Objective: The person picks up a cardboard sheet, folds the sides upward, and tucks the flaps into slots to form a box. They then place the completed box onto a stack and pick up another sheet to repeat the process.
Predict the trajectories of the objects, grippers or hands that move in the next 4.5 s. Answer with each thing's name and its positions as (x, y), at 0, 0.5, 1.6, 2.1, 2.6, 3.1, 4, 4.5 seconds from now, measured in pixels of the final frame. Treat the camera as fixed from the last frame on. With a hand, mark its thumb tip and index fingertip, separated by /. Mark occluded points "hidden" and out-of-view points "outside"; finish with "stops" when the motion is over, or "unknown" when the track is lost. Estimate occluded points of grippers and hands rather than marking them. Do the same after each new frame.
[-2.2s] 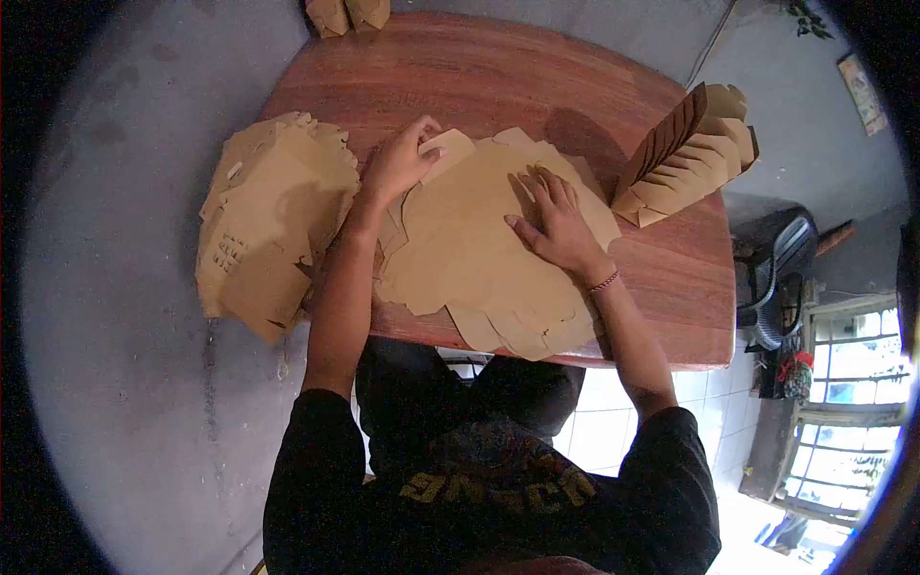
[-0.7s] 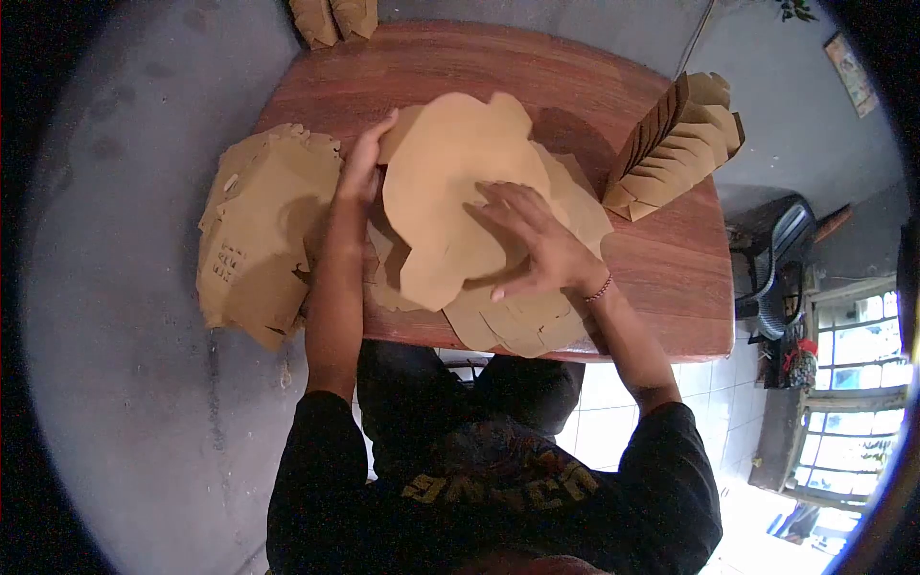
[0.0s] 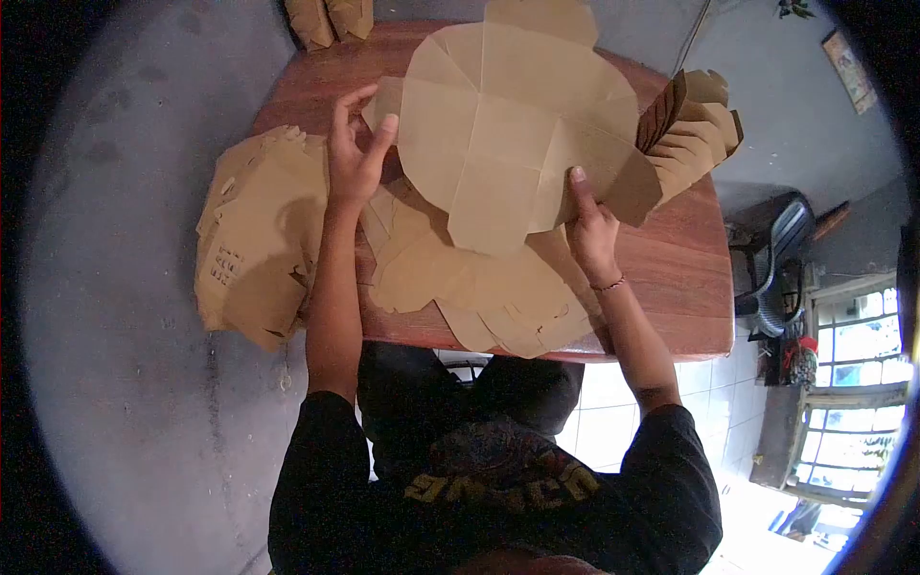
brown cardboard box blank: (510, 132) (492, 153) (485, 154) (497, 160) (522, 140) (476, 178) (490, 157) (464, 154)
left hand: (390, 112)/(379, 93) (408, 225)/(406, 176) (438, 165)/(431, 159) (450, 163)/(439, 160) (408, 138)/(387, 124) (382, 140)/(410, 138) (424, 160)/(423, 154) (382, 138)/(379, 145)
right hand: (572, 175)/(567, 180) (548, 176)/(536, 172) (536, 183)/(556, 167) (532, 187)/(541, 181) (563, 169)/(557, 162) (532, 207)/(533, 206) (554, 175)/(554, 168) (534, 194)/(532, 191)

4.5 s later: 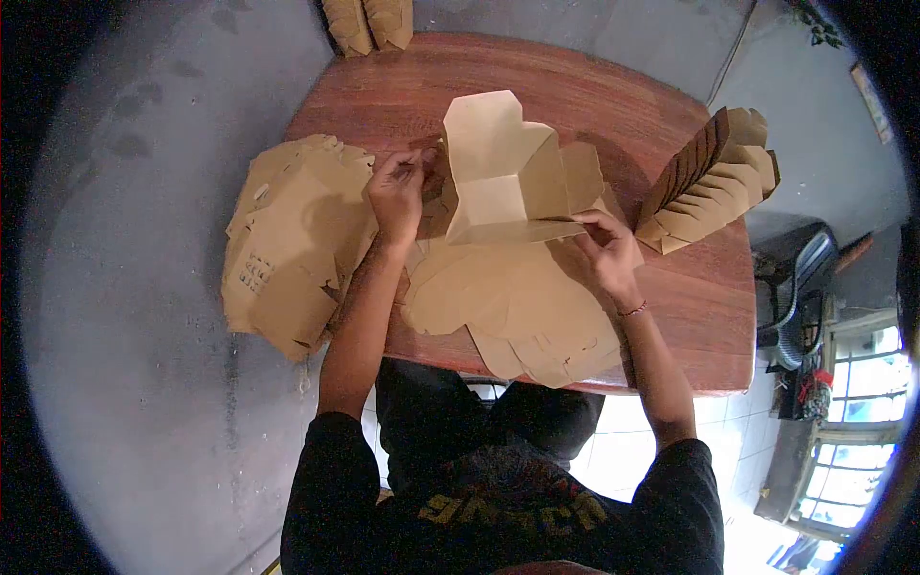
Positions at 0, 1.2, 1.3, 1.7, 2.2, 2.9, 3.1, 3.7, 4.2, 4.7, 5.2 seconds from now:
brown cardboard box blank: (506, 181) (545, 199) (553, 202) (539, 195) (537, 199) (547, 223) (549, 224) (560, 221) (566, 221) (577, 217) (577, 217)
left hand: (423, 157)/(420, 164) (517, 229)/(522, 219) (527, 241)/(537, 221) (525, 240)/(525, 225) (527, 245)/(528, 213) (541, 263)/(525, 170) (546, 261)/(532, 178) (533, 246)/(548, 211) (529, 236)/(533, 218) (537, 238)/(541, 207) (526, 235)/(530, 219)
right hand: (574, 227)/(572, 223) (543, 244)/(538, 238) (554, 239)/(548, 239) (552, 239)/(548, 244) (551, 248)/(547, 232) (543, 268)/(527, 245) (543, 261)/(532, 236) (541, 251)/(535, 244) (545, 245)/(544, 239) (565, 237)/(563, 225) (566, 234)/(570, 221)

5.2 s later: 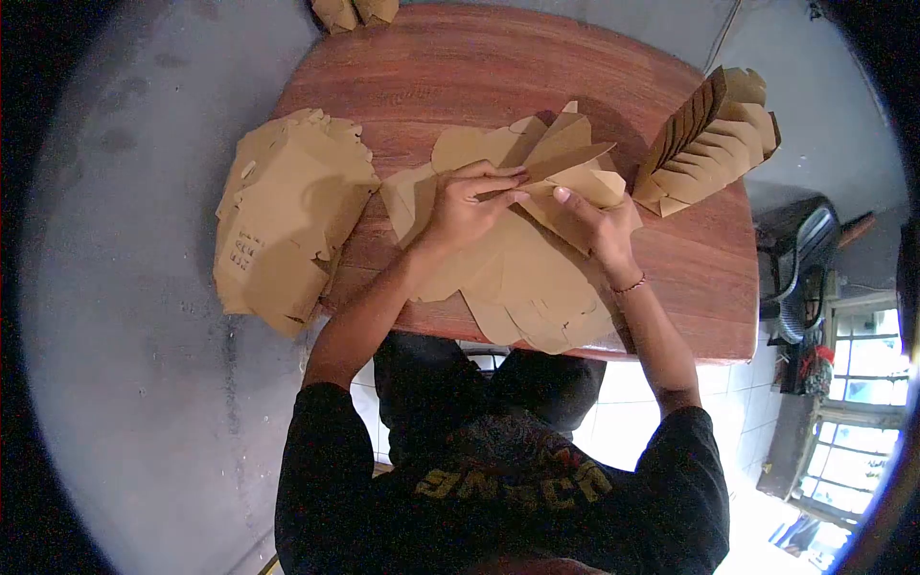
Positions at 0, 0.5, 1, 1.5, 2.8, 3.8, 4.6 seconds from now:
brown cardboard box blank: (569, 175) (515, 122) (544, 139) (533, 163) stops
left hand: (518, 195)/(521, 179) (469, 145)/(461, 141) (492, 164)/(487, 149) (506, 200)/(503, 171) (522, 196)/(513, 173) stops
right hand: (558, 192)/(563, 179) (566, 183)/(594, 144) (572, 181)/(583, 179) (575, 190)/(585, 182) (556, 189)/(578, 170) (554, 188)/(579, 170) (553, 187)/(577, 152)

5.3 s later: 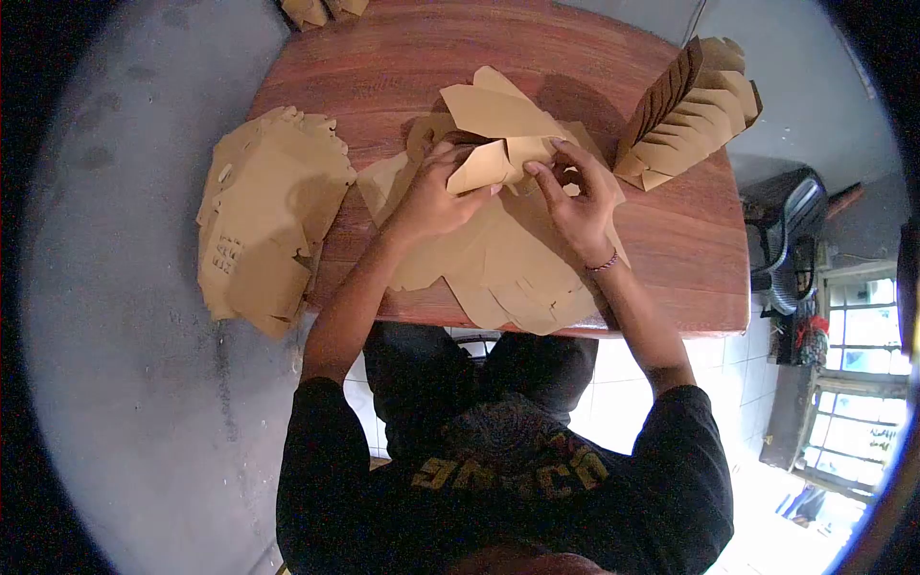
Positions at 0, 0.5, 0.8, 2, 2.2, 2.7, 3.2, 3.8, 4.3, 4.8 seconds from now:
brown cardboard box blank: (503, 135) (502, 135) (503, 134) (493, 145) (489, 139) (489, 139) (480, 136) (499, 141) (520, 149) (498, 110)
left hand: (495, 187)/(494, 155) (494, 187)/(491, 160) (497, 185)/(494, 156) (492, 215)/(491, 164) (508, 198)/(511, 179) (497, 198)/(510, 180) (498, 193)/(503, 174) (493, 196)/(499, 187) (498, 248)/(516, 241) (462, 165)/(459, 159)
right hand: (532, 169)/(550, 142) (532, 169)/(542, 146) (531, 177)/(536, 153) (523, 205)/(517, 176) (520, 201)/(521, 167) (518, 196)/(525, 167) (530, 183)/(531, 151) (578, 137)/(583, 106) (592, 125)/(566, 112) (570, 149)/(565, 129)

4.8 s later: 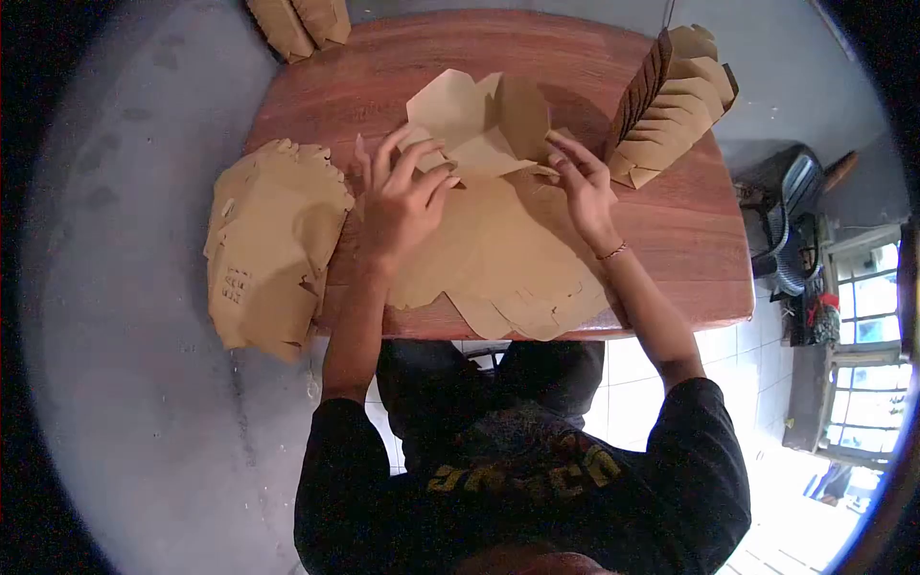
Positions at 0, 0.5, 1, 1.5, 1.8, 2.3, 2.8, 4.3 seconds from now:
brown cardboard box blank: (480, 126) (483, 143) (471, 151) (470, 158) (464, 168) (467, 176) (466, 186) (468, 187)
left hand: (450, 182)/(447, 177) (461, 189)/(463, 136) (470, 198)/(452, 174) (464, 188)/(444, 150) (468, 186)/(457, 176) (469, 193)/(460, 185) (472, 200)/(469, 179) (476, 202)/(468, 186)
right hand: (555, 156)/(549, 137) (509, 193)/(502, 179) (493, 208)/(487, 197) (497, 203)/(493, 198) (490, 240)/(485, 220) (517, 184)/(527, 171) (512, 223)/(490, 203) (505, 219)/(514, 200)

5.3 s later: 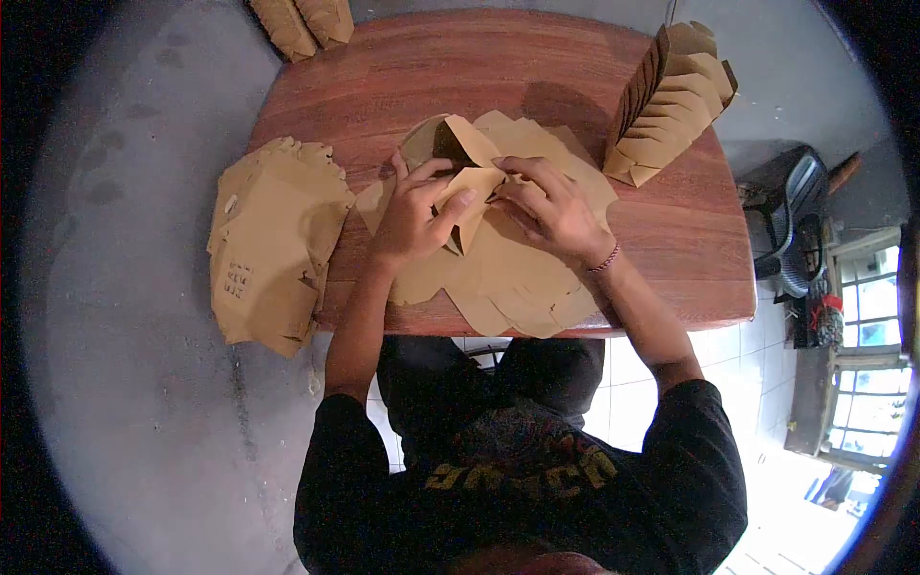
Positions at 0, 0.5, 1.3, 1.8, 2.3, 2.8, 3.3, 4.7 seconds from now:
brown cardboard box blank: (463, 181) (481, 180) (489, 178) (488, 182) (489, 183) (487, 185) (490, 176) (482, 163)
left hand: (470, 194)/(463, 183) (471, 197)/(468, 179) (478, 213)/(477, 178) (409, 175)/(477, 171) (458, 183)/(486, 180) (479, 181)/(495, 191) (430, 163)/(470, 161) (469, 173)/(473, 172)
right hand: (503, 214)/(505, 185) (507, 198)/(518, 132) (527, 177)/(526, 130) (506, 180)/(514, 137) (490, 198)/(512, 143) (501, 208)/(514, 145) (499, 182)/(515, 141) (498, 197)/(512, 189)

